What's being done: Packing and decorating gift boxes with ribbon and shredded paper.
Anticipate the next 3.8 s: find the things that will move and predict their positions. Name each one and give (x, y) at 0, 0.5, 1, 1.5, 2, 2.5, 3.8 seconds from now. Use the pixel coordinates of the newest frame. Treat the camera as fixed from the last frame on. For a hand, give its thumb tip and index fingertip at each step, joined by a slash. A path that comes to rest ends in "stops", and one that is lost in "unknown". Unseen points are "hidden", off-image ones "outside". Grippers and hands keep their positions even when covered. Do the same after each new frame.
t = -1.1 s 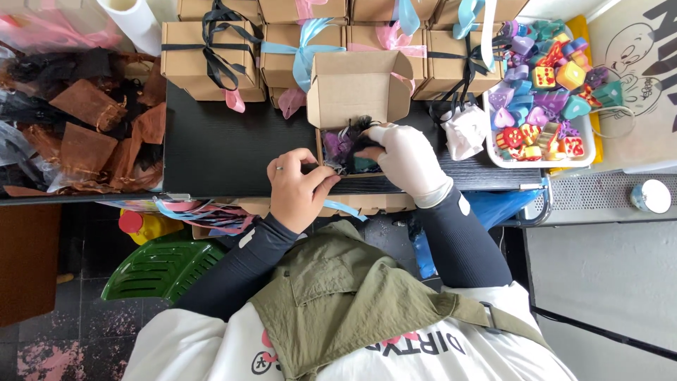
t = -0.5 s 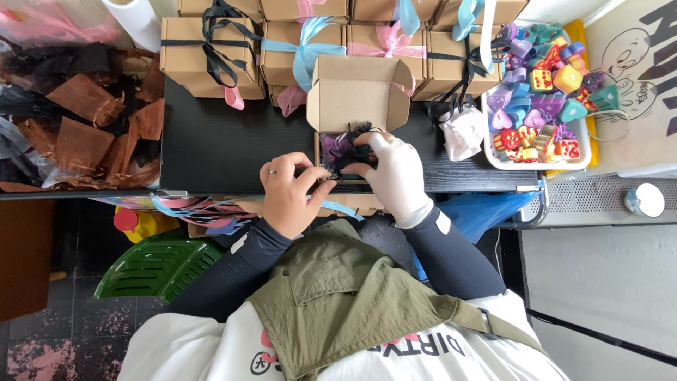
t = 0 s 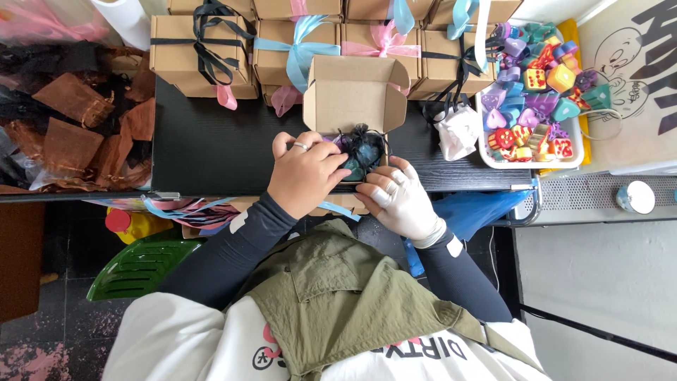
small cardboard gift box with hinged lid: (350, 138) (354, 137) (353, 138) (350, 136) (348, 133) (355, 135) (348, 175)
black organza pouch with teal item: (363, 151) (365, 154) (365, 149) (363, 148) (361, 144) (364, 156) (357, 176)
left hand: (346, 172)/(344, 157) (344, 173)/(340, 169) (363, 188)/(365, 174) (364, 195)/(365, 174) (348, 188)/(348, 165) (338, 193)/(292, 111) (321, 204)/(306, 144)
right hand: (360, 197)/(362, 189) (364, 191)/(378, 179) (375, 178)/(377, 168) (371, 188)/(373, 182) (361, 183)/(374, 168) (415, 147)/(424, 119) (390, 228)/(392, 156)

